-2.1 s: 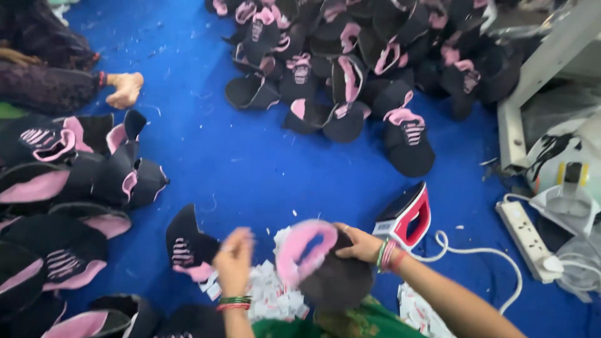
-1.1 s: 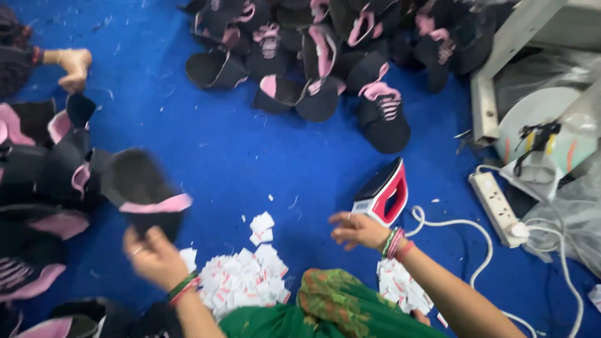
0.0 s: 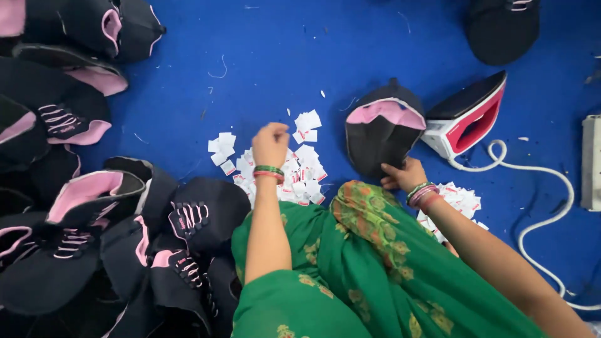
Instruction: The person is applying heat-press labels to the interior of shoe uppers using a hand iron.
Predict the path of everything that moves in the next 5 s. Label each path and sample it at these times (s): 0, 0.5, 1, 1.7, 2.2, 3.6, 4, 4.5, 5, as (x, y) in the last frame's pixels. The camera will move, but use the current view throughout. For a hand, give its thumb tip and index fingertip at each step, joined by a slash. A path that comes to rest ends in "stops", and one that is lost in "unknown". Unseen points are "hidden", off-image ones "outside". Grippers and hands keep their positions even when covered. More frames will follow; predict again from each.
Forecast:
red and white hand iron: (467, 117) (467, 117) (467, 117) (467, 117) (467, 117) (467, 117) (467, 117) (467, 117) (450, 110)
black shoe upper with pink lining: (383, 130) (369, 141) (367, 140) (367, 139) (366, 137) (355, 139) stops
small white label with red print: hidden hidden hidden hidden (304, 122) hidden (352, 124) stops
left hand: (285, 133)/(284, 127) (316, 137)/(318, 136) (319, 141)/(319, 140) (306, 124)/(301, 115) (302, 123)/(297, 121) (346, 129)/(354, 123) (343, 148)/(348, 133) (341, 153)/(344, 134) (347, 173)/(346, 129)
right hand: (384, 167)/(387, 166) (384, 159)/(389, 156) (374, 145)/(365, 118) (371, 148)/(366, 119) (374, 147)/(365, 118) (368, 157)/(355, 131) (365, 154)/(355, 131) (447, 118)/(444, 104) (452, 123)/(465, 119)

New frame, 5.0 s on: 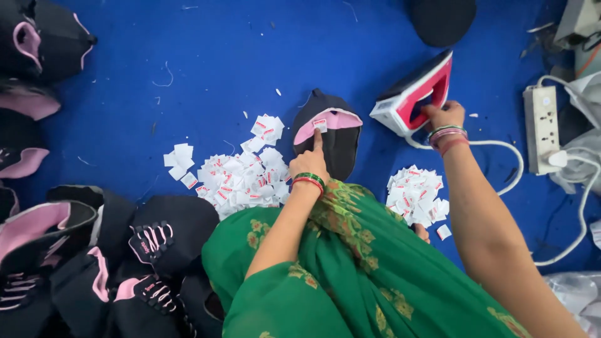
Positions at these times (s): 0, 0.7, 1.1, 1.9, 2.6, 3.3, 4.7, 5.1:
red and white hand iron: (416, 98) (351, 139) (344, 140) (356, 149) (367, 153) (366, 141) (373, 149) (364, 141)
black shoe upper with pink lining: (328, 133) (333, 130) (336, 128) (344, 129) (346, 132) (347, 125) (343, 130) (336, 126)
left hand: (320, 170)/(313, 125) (327, 164)/(324, 124) (323, 159)/(319, 125) (323, 155)/(324, 126) (326, 155)/(329, 137) (326, 153)/(331, 123) (311, 136)/(313, 134) (315, 140)/(319, 134)
right hand: (422, 106)/(434, 101) (343, 142)/(343, 119) (345, 138)/(347, 116) (357, 148)/(353, 125) (365, 157)/(359, 134) (356, 136)/(356, 112) (359, 141)/(362, 119) (352, 138)/(342, 110)

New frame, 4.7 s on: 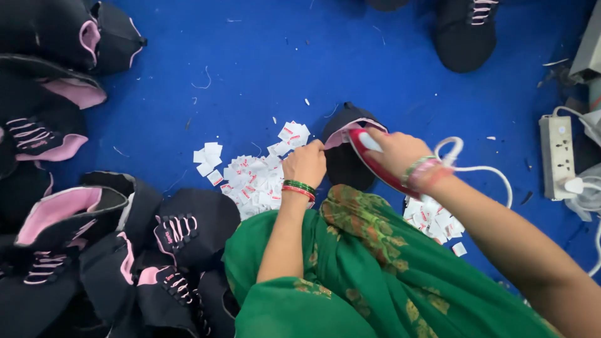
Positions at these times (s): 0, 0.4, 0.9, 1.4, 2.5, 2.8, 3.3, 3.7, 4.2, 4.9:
red and white hand iron: (387, 161) (376, 155) (442, 135) (430, 137) (471, 144) stops
black shoe upper with pink lining: (351, 146) (343, 142) (343, 151) (341, 154) hidden hidden hidden hidden hidden hidden
black shoe upper with pink lining: (108, 272) (108, 272) (108, 272) hidden outside (358, 189) (383, 164) (371, 166) stops
small white label with red print: (338, 137) (338, 137) (343, 140) (357, 135) hidden hidden hidden hidden hidden hidden
left hand: (321, 151)/(322, 149) (323, 156)/(326, 150) (330, 158)/(330, 142) (327, 112)/(333, 113) outside (335, 193)/(307, 157) (377, 194)/(360, 158) (353, 191)/(355, 169) (295, 166)/(287, 165) (285, 157)/(279, 159)
right hand: (368, 155)/(369, 135) (360, 153)/(350, 127) (433, 121)/(428, 110) (463, 124)/(450, 134) (405, 156)/(406, 145) (361, 240)/(361, 219) (398, 180)/(395, 168) (374, 193)/(377, 158) stops

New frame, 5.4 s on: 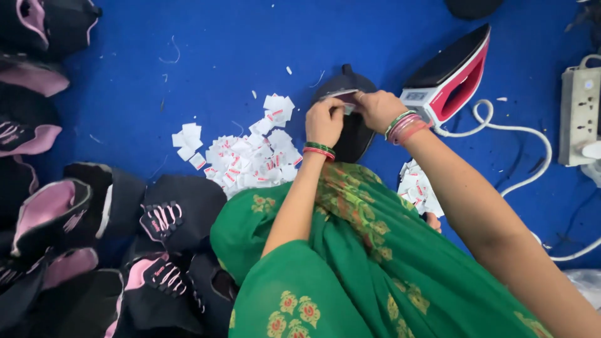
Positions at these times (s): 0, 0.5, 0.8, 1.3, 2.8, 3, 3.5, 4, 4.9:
red and white hand iron: (449, 82) (449, 82) (449, 82) (449, 82) (438, 92) (412, 143) (374, 122) (392, 127) (375, 120)
small white label with red print: (348, 108) (334, 98) (341, 99) (339, 94) (339, 101) (341, 101) (340, 98) (339, 95) hidden
left hand: (341, 107)/(342, 104) (327, 95)/(324, 95) (336, 98)/(330, 97) (337, 105)/(336, 93) (327, 128)/(332, 97) (330, 129)/(333, 96) (330, 126)/(335, 96) (334, 124)/(334, 96) (318, 113)/(320, 107)
right hand: (363, 109)/(357, 98) (353, 126)/(336, 104) (363, 124)/(350, 103) (362, 119)/(345, 98) (444, 83)/(461, 57) (406, 129)/(407, 102) (355, 111)/(363, 89) (369, 113)/(379, 91) (358, 116)/(360, 92)

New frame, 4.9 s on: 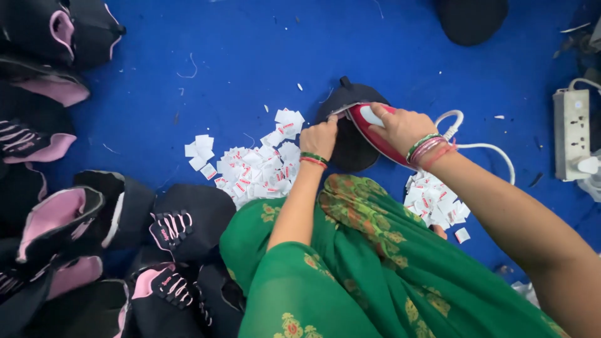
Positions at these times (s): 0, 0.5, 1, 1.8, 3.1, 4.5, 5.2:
red and white hand iron: (387, 134) (384, 130) (393, 136) (383, 136) (383, 129) (489, 97) (489, 97)
black shoe upper with pink lining: (191, 221) (191, 221) (191, 221) (191, 221) (191, 221) (179, 263) (385, 138)
left hand: (329, 125)/(332, 120) (330, 129)/(335, 119) (327, 129)/(338, 112) (337, 123)/(338, 114) (331, 123)/(338, 107) (176, 250)/(142, 246) (330, 150)/(340, 141)
right hand: (371, 130)/(373, 107) (364, 122)/(367, 99) (377, 138)/(376, 116) (367, 129)/(373, 109) (371, 130)/(372, 107) (479, 109)/(484, 101) (393, 145)/(387, 130)

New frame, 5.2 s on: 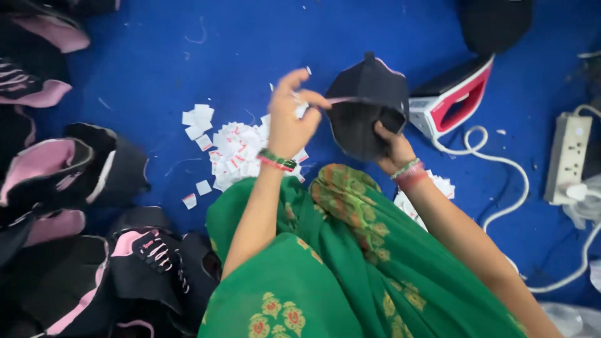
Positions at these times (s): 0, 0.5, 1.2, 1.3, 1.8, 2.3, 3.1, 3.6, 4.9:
red and white hand iron: (453, 99) (453, 99) (453, 99) (453, 99) (453, 99) (453, 99) (453, 99) (453, 99) (401, 122)
black shoe upper with pink lining: (367, 108) (355, 118) (355, 110) (355, 109) (355, 107) (347, 101) (348, 101) (349, 103) (367, 108)
small white label with red print: hidden hidden hidden (288, 95) (346, 92) (348, 92) (349, 96) (349, 99) hidden
left hand: (314, 109)/(324, 100) (330, 142)/(330, 111) (295, 102)/(291, 100) (295, 92)/(294, 91) (339, 87)/(341, 86) (340, 87)/(342, 86) (338, 115)/(342, 99) (338, 114)/(343, 96) (358, 118)/(360, 104)
right hand: (376, 126)/(374, 112) (370, 151)/(378, 146) (369, 128)/(353, 104) (370, 128)/(356, 102) (367, 117)/(356, 91) (358, 121)/(346, 101) (362, 118)/(351, 95) (475, 69)/(474, 64) (378, 120)/(391, 101)

